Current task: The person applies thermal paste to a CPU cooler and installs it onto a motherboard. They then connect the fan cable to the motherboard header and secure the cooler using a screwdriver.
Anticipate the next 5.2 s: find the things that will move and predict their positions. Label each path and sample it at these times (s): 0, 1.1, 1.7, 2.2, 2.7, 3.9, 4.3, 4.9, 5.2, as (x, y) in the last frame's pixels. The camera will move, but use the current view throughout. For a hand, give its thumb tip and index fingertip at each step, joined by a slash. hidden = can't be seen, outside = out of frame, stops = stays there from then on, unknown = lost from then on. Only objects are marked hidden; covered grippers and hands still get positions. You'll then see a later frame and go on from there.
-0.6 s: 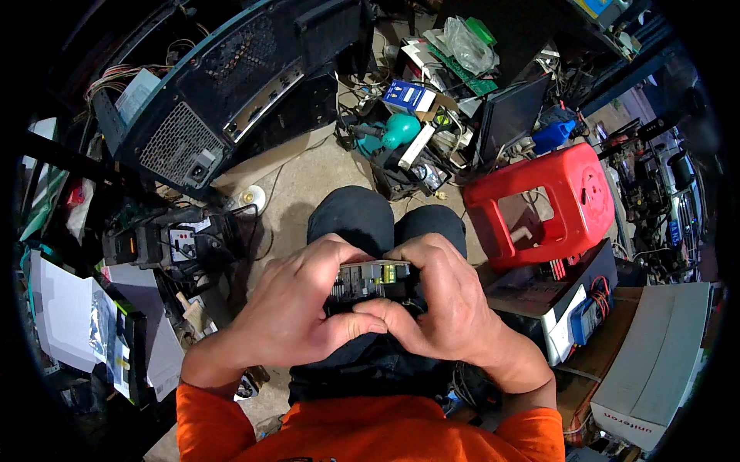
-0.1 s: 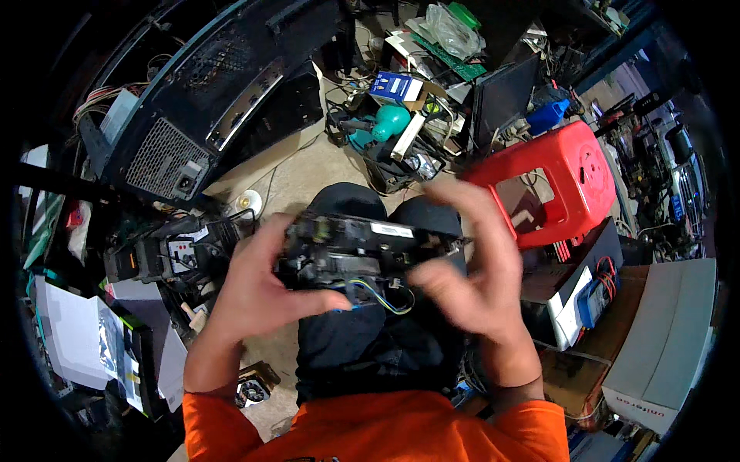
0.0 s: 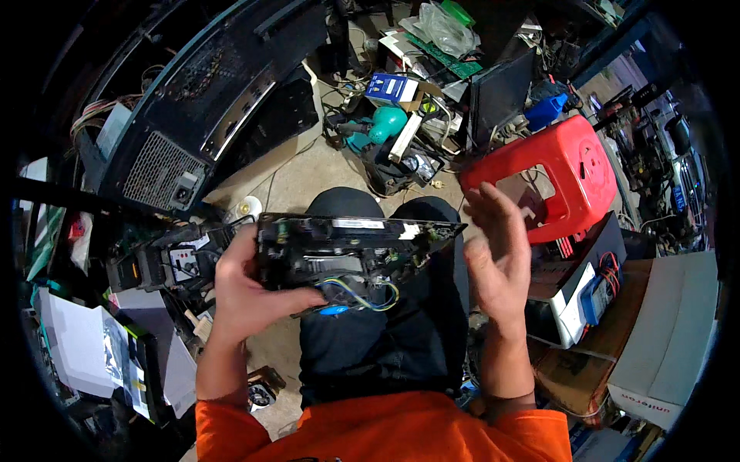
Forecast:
black motherboard with CPU cooler: (353, 254) (421, 239) (417, 239) (399, 221) (392, 219) (389, 250) (385, 254) stops
multicolored CPU fan cable: (364, 300) (403, 305) (405, 303) (403, 282) (375, 186) (377, 212) stops
left hand: (325, 301)/(290, 227) (403, 274)/(394, 215) (399, 276)/(384, 222) (289, 246)/(303, 181) (355, 264)/(326, 192) (343, 249)/(358, 192) (362, 196)/(369, 171) (361, 204)/(368, 175) (366, 200)/(373, 173)
right hand: (461, 234)/(484, 180) (398, 270)/(525, 199) (397, 265)/(521, 204) (453, 216)/(505, 175) (470, 204)/(483, 180) (412, 179)/(410, 171) (398, 170)/(395, 167) (390, 169)/(392, 170) (387, 167)/(388, 168)

